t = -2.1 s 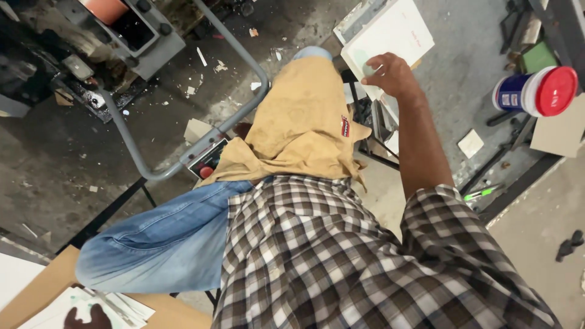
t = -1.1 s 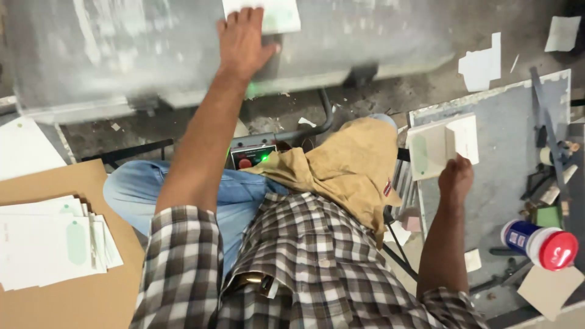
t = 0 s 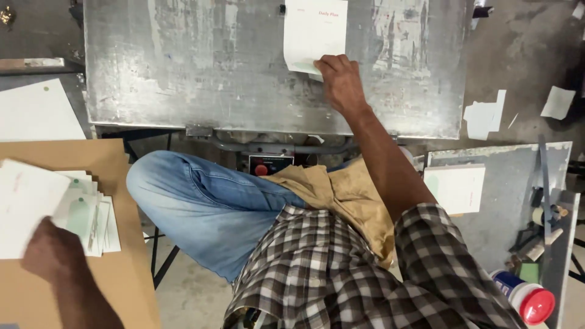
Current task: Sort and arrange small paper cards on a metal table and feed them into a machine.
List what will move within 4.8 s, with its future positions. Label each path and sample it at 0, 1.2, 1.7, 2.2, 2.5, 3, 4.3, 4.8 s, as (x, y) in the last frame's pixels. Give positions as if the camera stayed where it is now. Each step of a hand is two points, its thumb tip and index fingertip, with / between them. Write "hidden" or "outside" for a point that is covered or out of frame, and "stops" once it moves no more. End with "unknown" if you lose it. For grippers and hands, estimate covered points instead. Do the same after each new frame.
white and green printed card: (26, 203) hidden hidden hidden (73, 237) (73, 237) hidden hidden
white and green printed card: (315, 35) hidden hidden hidden (369, 4) (335, 57) (37, 206) (64, 199)
white and green printed card: (455, 189) (455, 189) (455, 189) (449, 192) (449, 202) (498, 120) outside hidden
right hand: (327, 74)/(318, 63) (399, 193)/(407, 188) (407, 196)/(410, 190) (423, 201)/(424, 193) (462, 213)/(462, 204) (487, 154)/(490, 147) (369, 47)/(394, 12) (429, 188)/(461, 180)

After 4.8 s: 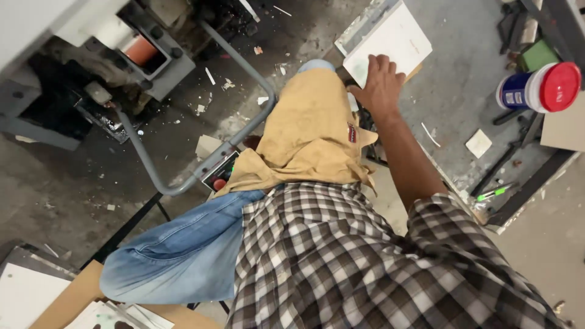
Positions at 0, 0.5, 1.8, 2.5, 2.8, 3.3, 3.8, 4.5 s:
white and green printed card: hidden hidden (100, 69) outside outside outside outside outside
white and green printed card: (388, 48) (385, 55) outside (107, 58) (110, 70) hidden hidden hidden
right hand: (350, 88)/(369, 57) (364, 94)/(368, 72) (333, 21)/(324, 8) (165, 73)/(150, 74) (157, 100)/(138, 67) (255, 43)/(250, 28) (350, 86)/(358, 64) (373, 88)/(370, 70)

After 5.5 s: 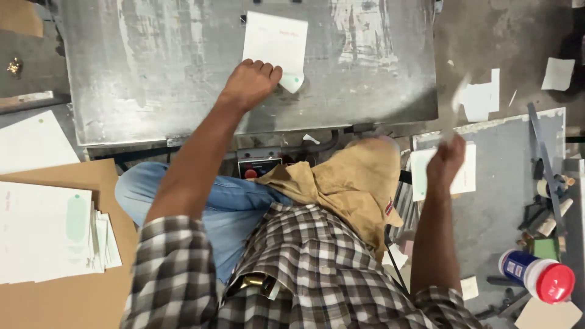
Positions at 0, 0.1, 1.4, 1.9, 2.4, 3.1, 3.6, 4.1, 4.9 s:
white and green printed card: (275, 50) (263, 57) (9, 202) (38, 211) (38, 211) (38, 211) (38, 211) (38, 211) hidden
white and green printed card: (455, 114) (404, 62) hidden hidden hidden hidden (259, 21) outside (6, 198)
white and green printed card: (443, 171) (443, 171) (443, 171) (443, 171) (460, 149) (422, 160) (445, 109) (249, 10) outside
left hand: (263, 78)/(269, 71) (244, 81)/(252, 69) (63, 224)/(53, 226) unknown
right hand: (445, 145)/(441, 134) (407, 114)/(402, 98) unknown

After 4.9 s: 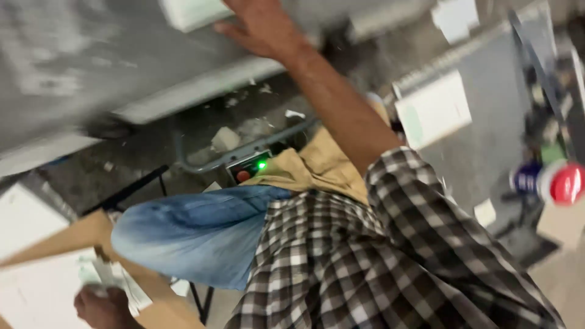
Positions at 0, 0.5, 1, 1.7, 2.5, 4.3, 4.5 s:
white and green printed card: (48, 291) (79, 282) (79, 282) (79, 282) (79, 282) hidden hidden
white and green printed card: (195, 9) hidden hidden hidden (222, 45) (84, 275) (84, 275)
white and green printed card: (433, 110) (433, 110) (446, 111) (434, 115) (400, 12) hidden hidden
right hand: (225, 32)/(225, 3) (396, 117)/(419, 96) (414, 138)/(423, 121) (427, 131)/(427, 118) (416, 62)/(410, 51) (394, 114)/(418, 92) (406, 130)/(423, 111)

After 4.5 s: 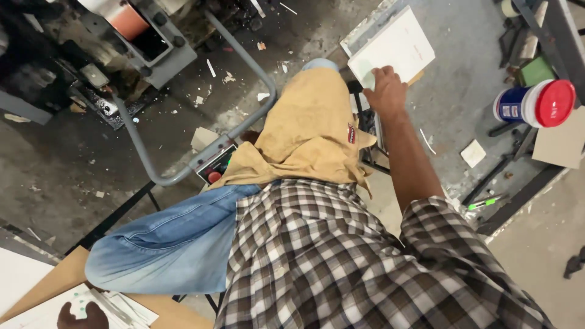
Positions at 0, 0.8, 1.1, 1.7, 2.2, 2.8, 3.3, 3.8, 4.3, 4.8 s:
white and green printed card: hidden hidden (100, 16) (71, 82) outside outside (44, 316) stops
white and green printed card: (392, 51) (390, 61) (380, 72) outside (97, 40) (86, 11) hidden hidden hidden (92, 7)
white and green printed card: hidden hidden (388, 53) (388, 53) (388, 53) (388, 53) (388, 53) (387, 42) (388, 43) (378, 67)
right hand: (363, 93)/(377, 70) (383, 87)/(380, 71) (396, 74)/(391, 64) (305, 23)/(287, 6) (180, 54)/(159, 51) (124, 29)/outside (298, 34)/(298, 20) (362, 82)/(371, 59) (374, 75)/(376, 58) (395, 69)/(389, 59)

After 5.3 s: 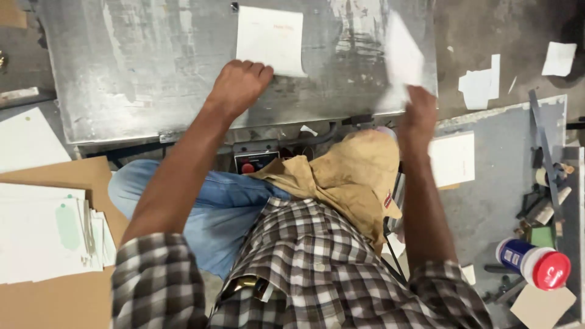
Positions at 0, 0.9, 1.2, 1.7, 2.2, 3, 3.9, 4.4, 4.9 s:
white and green printed card: (271, 41) (16, 218) (4, 221) (12, 215) (12, 215) (12, 215) (12, 215) hidden hidden
white and green printed card: (402, 62) (265, 32) outside hidden hidden hidden (8, 94) (10, 205) (15, 198)
white and green printed card: (450, 160) (450, 160) (450, 160) (450, 160) (448, 150) (427, 161) (289, 26) (262, 8) hidden
left hand: (257, 79)/(261, 74) (68, 237)/(69, 231) (60, 237)/(54, 235) (58, 216)/(38, 212) (40, 214)/(20, 208) unknown
right hand: (409, 106)/(407, 87) (274, 80)/(278, 46) (289, 24)/outside (396, 156)/(426, 143) (403, 170)/(416, 156) (429, 174)/(428, 163) (311, 75)/(297, 63) (282, 62)/(279, 40) unknown

